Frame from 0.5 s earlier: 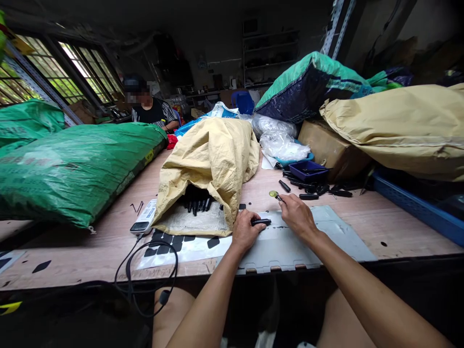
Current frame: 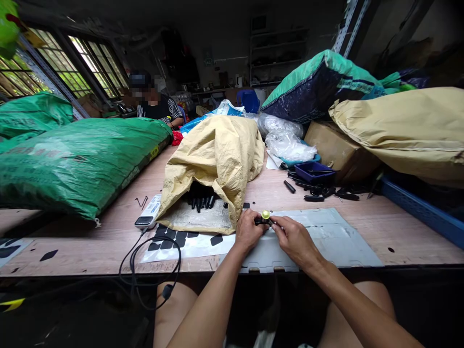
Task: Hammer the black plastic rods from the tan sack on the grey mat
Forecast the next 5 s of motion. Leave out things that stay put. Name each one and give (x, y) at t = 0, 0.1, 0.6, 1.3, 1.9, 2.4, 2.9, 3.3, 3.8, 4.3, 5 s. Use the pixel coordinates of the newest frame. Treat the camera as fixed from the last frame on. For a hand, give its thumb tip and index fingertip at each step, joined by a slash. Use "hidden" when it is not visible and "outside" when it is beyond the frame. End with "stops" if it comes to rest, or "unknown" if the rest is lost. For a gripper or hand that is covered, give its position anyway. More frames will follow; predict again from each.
small mallet with yellow tip and black handle: (294, 239) (300, 234) (312, 225) (308, 225) (306, 224) (307, 225) (306, 225) (306, 224) (307, 224) (309, 222) (295, 237)
black plastic rod: hidden hidden hidden hidden hidden hidden (217, 201) (203, 207) (266, 220) (265, 222) (262, 220)
left hand: (266, 226)/(264, 222) (267, 226)/(264, 222) (266, 226)/(264, 221) (265, 216)/(266, 222) unknown
right hand: (277, 223)/(268, 216) (279, 222)/(272, 214) (288, 205)/(284, 200) (285, 205)/(285, 202) (285, 204)/(285, 202) (286, 205)/(285, 202) (285, 204)/(285, 202) (285, 205)/(285, 202) (285, 205)/(285, 202) (288, 202)/(285, 199) (275, 221)/(266, 214)

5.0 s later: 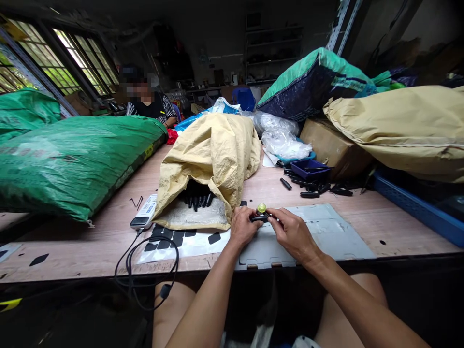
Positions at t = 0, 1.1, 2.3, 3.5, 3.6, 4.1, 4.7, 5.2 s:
small mallet with yellow tip and black handle: (291, 233) (305, 220) (304, 221) (304, 220) (303, 219) (304, 219) (296, 236) (297, 241)
black plastic rod: hidden hidden hidden (199, 199) (206, 208) (263, 228) stops
left hand: (261, 223)/(259, 219) (260, 222)/(259, 218) (278, 324)/(270, 321) (206, 202)/(202, 204) (217, 209)/(213, 207) (261, 231)/(259, 227) stops
right hand: (272, 218)/(263, 211) (282, 203)/(280, 198) (282, 202)/(281, 199) (282, 202)/(281, 200) (282, 202)/(281, 200) (282, 202)/(281, 199) (277, 219)/(268, 213) (277, 227)/(267, 219)

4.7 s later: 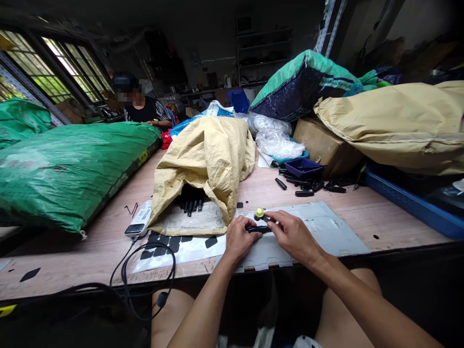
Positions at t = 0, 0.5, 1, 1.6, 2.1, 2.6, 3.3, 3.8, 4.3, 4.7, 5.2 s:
small mallet with yellow tip and black handle: (291, 236) (292, 240) (301, 217) (299, 217) (298, 218) (299, 218) (298, 218) (299, 218) (299, 217) (296, 237) (298, 244)
black plastic rod: (258, 229) (259, 228) (259, 229) (258, 219) (291, 304) hidden hidden hidden hidden hidden hidden
black plastic rod: hidden hidden hidden hidden hidden hidden (202, 202) (258, 230) stops
left hand: (259, 234)/(256, 228) (259, 233)/(256, 228) (258, 233)/(256, 227) (252, 220)/(253, 231) (282, 296)/(278, 301) (265, 287)/(265, 294) (207, 202)/(201, 204) (252, 230)/(251, 228) (263, 233)/(259, 229) stops
right hand: (272, 220)/(264, 214) (272, 227)/(263, 220) (280, 201)/(275, 195) (278, 202)/(277, 199) (278, 201)/(277, 199) (278, 202)/(277, 199) (278, 202)/(277, 199) (278, 202)/(277, 199) (279, 201)/(276, 197) (277, 222)/(268, 215) (276, 230)/(267, 222)

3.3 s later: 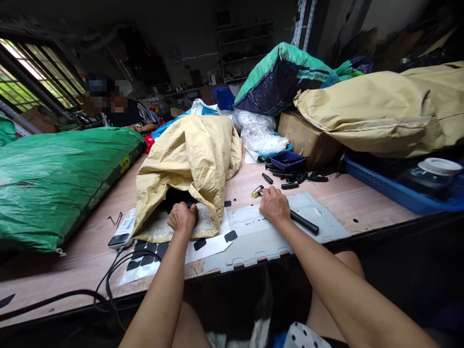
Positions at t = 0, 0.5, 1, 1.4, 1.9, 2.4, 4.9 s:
small mallet with yellow tip and black handle: (285, 211) (286, 211) (286, 209) (281, 230) (283, 237) (289, 212) (287, 211)
black plastic rod: (189, 205) (245, 227) (248, 226) (247, 226) (247, 225) (246, 227) hidden
left hand: (195, 205)/(189, 207) (239, 228)/(238, 226) (251, 230)/(247, 226) (250, 229)/(247, 225) (250, 229)/(247, 226) (248, 231)/(245, 226) (184, 195)/(173, 198)
right hand: (265, 197)/(264, 194) (265, 197)/(264, 194) (266, 196)/(263, 193) (262, 217)/(254, 211) (261, 226)/(253, 218) (267, 198)/(262, 192) (266, 197)/(266, 194)

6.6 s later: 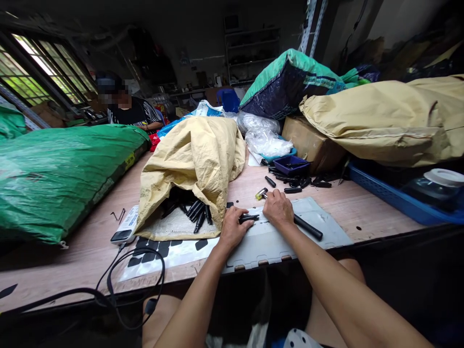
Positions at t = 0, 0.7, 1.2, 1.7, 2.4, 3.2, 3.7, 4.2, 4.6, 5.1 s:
small mallet with yellow tip and black handle: (290, 215) (292, 212) (280, 224) (276, 231) (288, 216) stops
black plastic rod: (249, 218) (249, 216) (249, 216) (247, 216) (250, 216) (250, 216) (252, 306) hidden hidden hidden
black plastic rod: hidden hidden hidden hidden hidden hidden hidden hidden (194, 218) (225, 227)
left hand: (251, 221)/(249, 213) (248, 220)/(245, 217) (248, 222)/(246, 216) (249, 222)/(247, 216) (248, 222)/(246, 216) (249, 220)/(248, 215) (261, 332)/(258, 321) unknown
right hand: (268, 200)/(269, 197) (275, 201)/(274, 199) (263, 214)/(255, 209) (260, 220)/(251, 212) (268, 203)/(263, 196) (269, 204)/(268, 200) stops

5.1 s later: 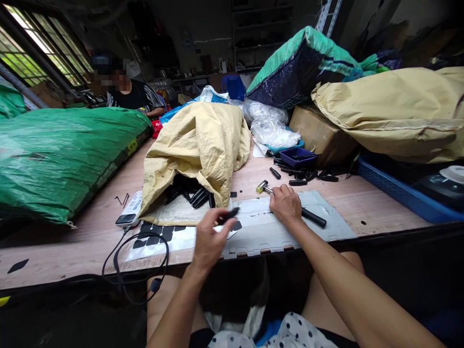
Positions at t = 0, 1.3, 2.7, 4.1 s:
small mallet with yellow tip and black handle: (292, 205) (287, 216) (293, 209) (293, 209)
black plastic rod: (228, 216) (250, 211) (250, 211) hidden
left hand: (230, 217)/(225, 213) (252, 214)/(250, 209) (251, 214)/(250, 210) unknown
right hand: (273, 195)/(272, 192) (270, 204)/(262, 196) (274, 196)/(270, 191) (274, 196)/(272, 192)

